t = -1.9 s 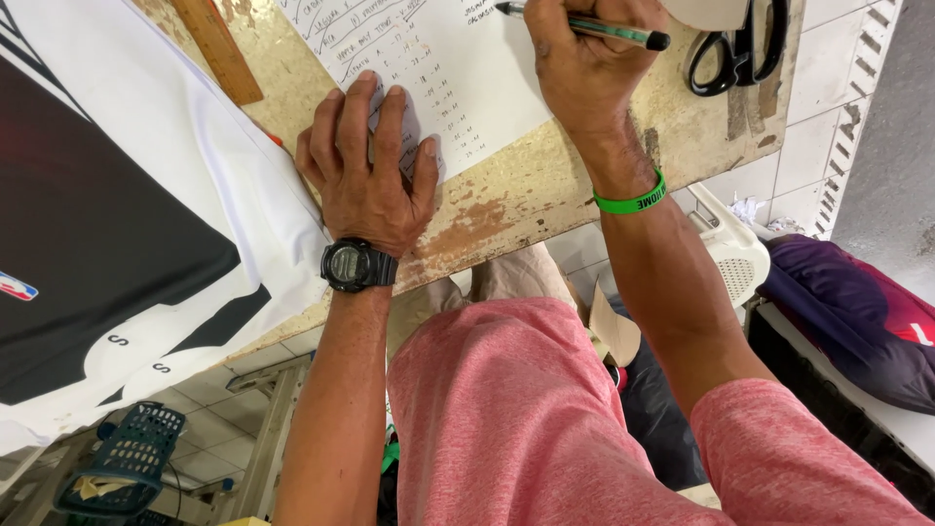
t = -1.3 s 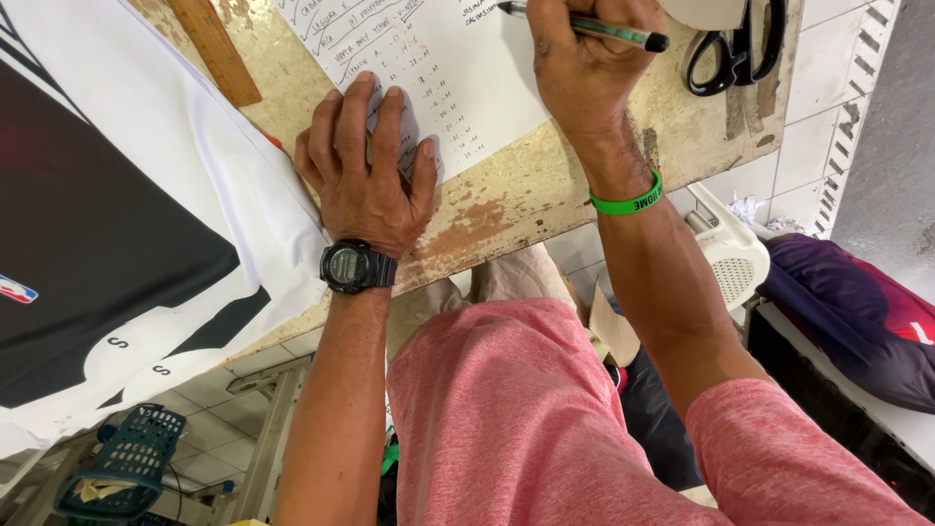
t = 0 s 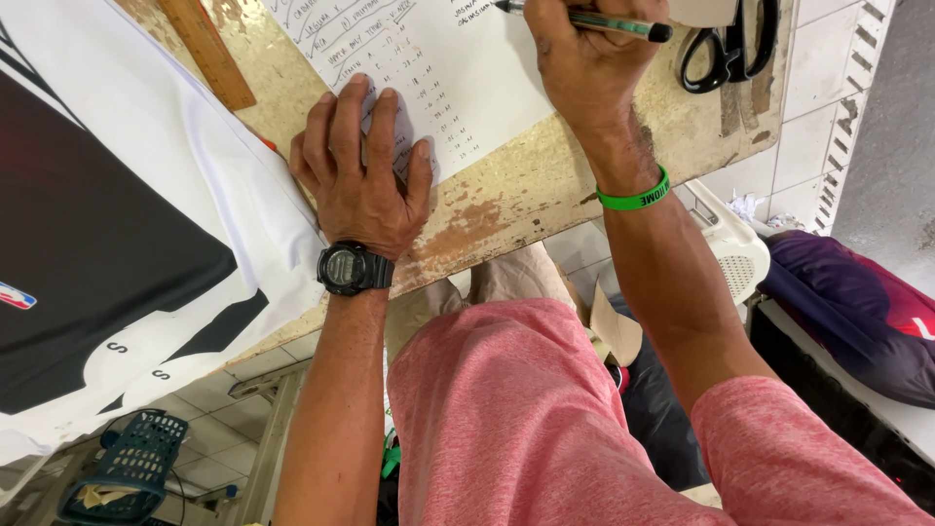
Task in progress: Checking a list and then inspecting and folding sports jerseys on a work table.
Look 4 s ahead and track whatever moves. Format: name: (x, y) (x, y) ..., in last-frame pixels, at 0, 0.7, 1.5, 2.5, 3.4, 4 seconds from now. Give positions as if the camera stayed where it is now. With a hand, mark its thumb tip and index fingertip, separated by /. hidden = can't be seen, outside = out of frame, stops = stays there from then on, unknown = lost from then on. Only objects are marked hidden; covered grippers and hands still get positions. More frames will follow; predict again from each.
ballpoint pen with black ends: (587, 19) (593, 18) (588, 17) outside outside (639, 8)
right hand: outside/(584, 43) outside/(567, 33) outside/(575, 41) outside outside outside

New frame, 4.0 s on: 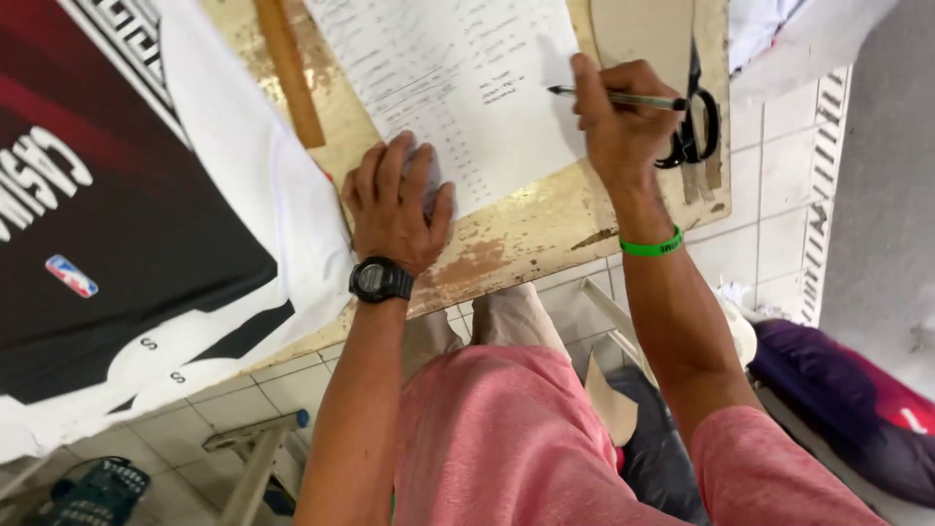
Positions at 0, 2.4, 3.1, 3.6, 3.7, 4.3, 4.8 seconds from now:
ballpoint pen with black ends: (619, 98) (601, 87) (595, 90) (597, 58) (598, 69) (602, 94) (605, 92)
right hand: (588, 64)/(592, 89) (552, 59)/(563, 97) (565, 53)/(572, 90) (616, 58)/(611, 82) (620, 48)/(612, 77) (570, 54)/(583, 94) (579, 51)/(590, 91)

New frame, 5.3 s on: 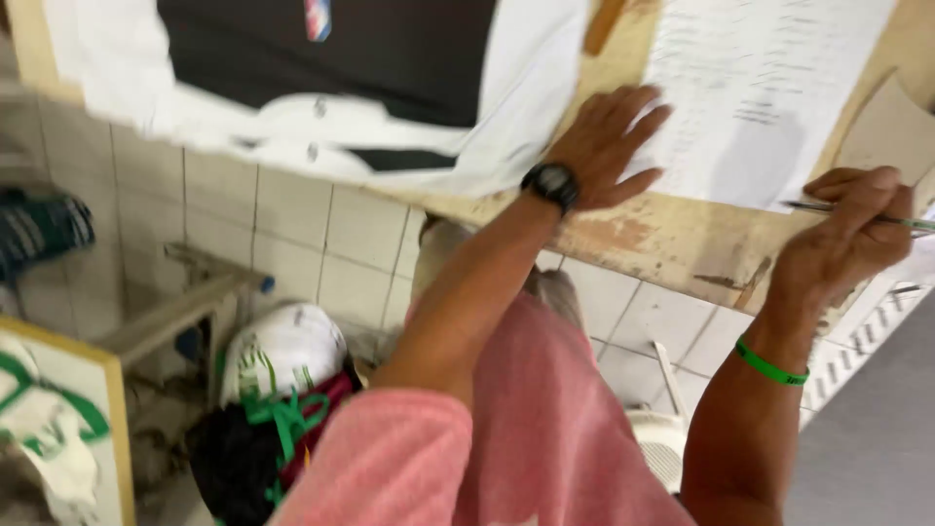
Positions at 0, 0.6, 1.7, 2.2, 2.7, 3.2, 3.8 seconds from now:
ballpoint pen with black ends: (862, 215) (580, 160) hidden outside (454, 33) (417, 102) (487, 120)
black and red CASIMSIMAN 06 jersey panel: (329, 29) outside outside outside outside outside outside
left hand: (658, 163)/(671, 107) (321, 34)/(342, 26) unknown
right hand: (900, 179)/(836, 192) (550, 136)/(561, 148) (524, 34)/(508, 3) outside outside (401, 122)/(420, 90) (477, 123)/(490, 117)

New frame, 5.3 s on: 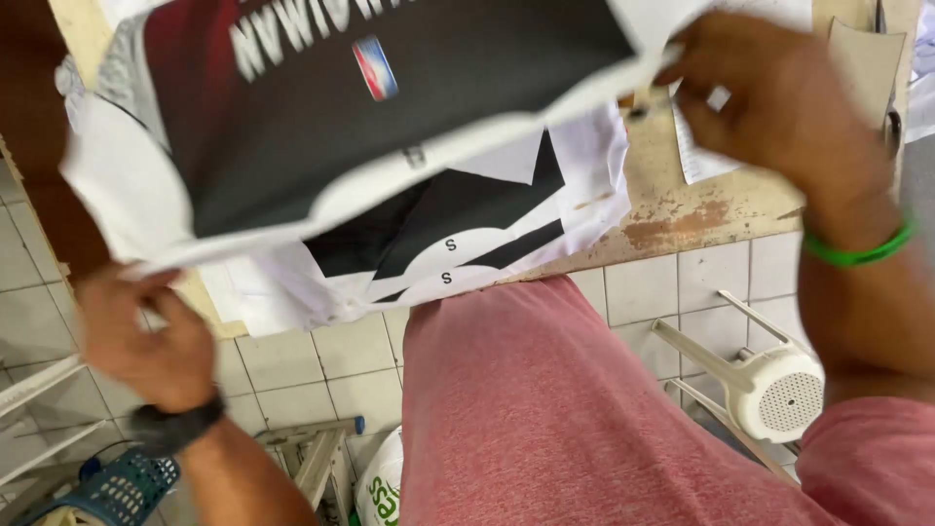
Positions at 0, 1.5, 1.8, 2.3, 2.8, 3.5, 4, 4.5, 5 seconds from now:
ballpoint pen with black ends: (650, 105) (601, 203) (600, 202) (598, 212) (600, 216) (681, 246) (881, 183) (862, 112) (861, 103)
black and red CASIMSIMAN 06 jersey panel: (351, 44) (413, 115) (412, 117) (416, 131) (417, 130) (401, 122) stops
left hand: (139, 289)/(174, 273) (312, 310)/(323, 297) (312, 308)/(323, 297) (315, 314)/(328, 306) (311, 315)/(325, 307) (349, 265)/(369, 246) (608, 239)/(628, 221) (716, 203)/(707, 167) (717, 201)/(703, 169)
right hand: (692, 88)/(658, 80) (616, 197)/(605, 198) (612, 197)/(605, 198) (612, 209)/(602, 208) (613, 214)/(605, 211) (690, 232)/(679, 219) (860, 148)/(832, 172) (834, 99)/(834, 89) (838, 88)/(844, 84)

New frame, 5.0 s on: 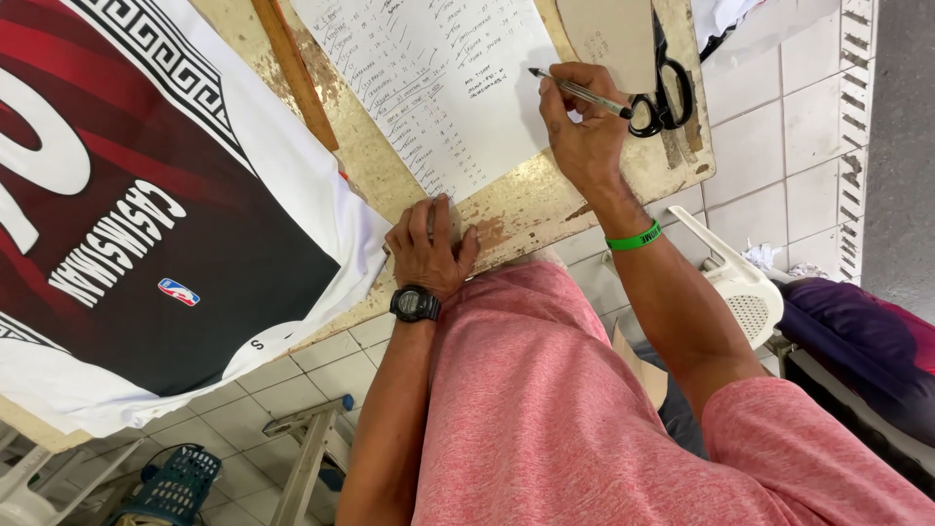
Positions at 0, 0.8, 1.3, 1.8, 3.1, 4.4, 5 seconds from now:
ballpoint pen with black ends: (580, 92) (532, 99) (521, 102) (517, 102) (570, 88) stops
right hand: (547, 80)/(554, 71) (497, 82)/(508, 94) (490, 83)/(502, 95) (485, 83)/(498, 97) (539, 52)/(554, 82) stops

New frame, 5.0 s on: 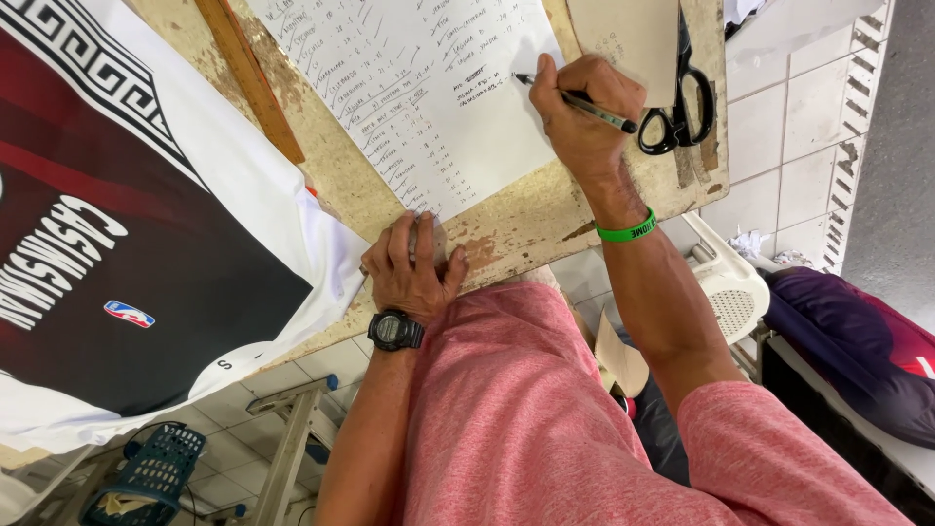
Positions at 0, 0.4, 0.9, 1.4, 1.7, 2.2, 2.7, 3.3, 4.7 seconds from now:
ballpoint pen with black ends: (576, 101) (578, 99) (578, 98) (584, 99) (582, 98) (583, 97) (593, 91) (643, 121) (311, 284)
left hand: (460, 249)/(428, 217) (462, 249)/(428, 217) (461, 248)/(427, 217) (460, 249)/(428, 216) (460, 248)/(428, 216) (461, 249)/(429, 217) (462, 248)/(428, 215) (464, 249)/(432, 217) (151, 400)/(144, 407)
right hand: (541, 57)/(563, 93) (544, 55)/(564, 89) (548, 55)/(564, 90) (554, 50)/(569, 88) (555, 50)/(569, 90) (561, 48)/(572, 88) (574, 41)/(577, 78) (649, 86)/(619, 77) (294, 288)/(278, 279)

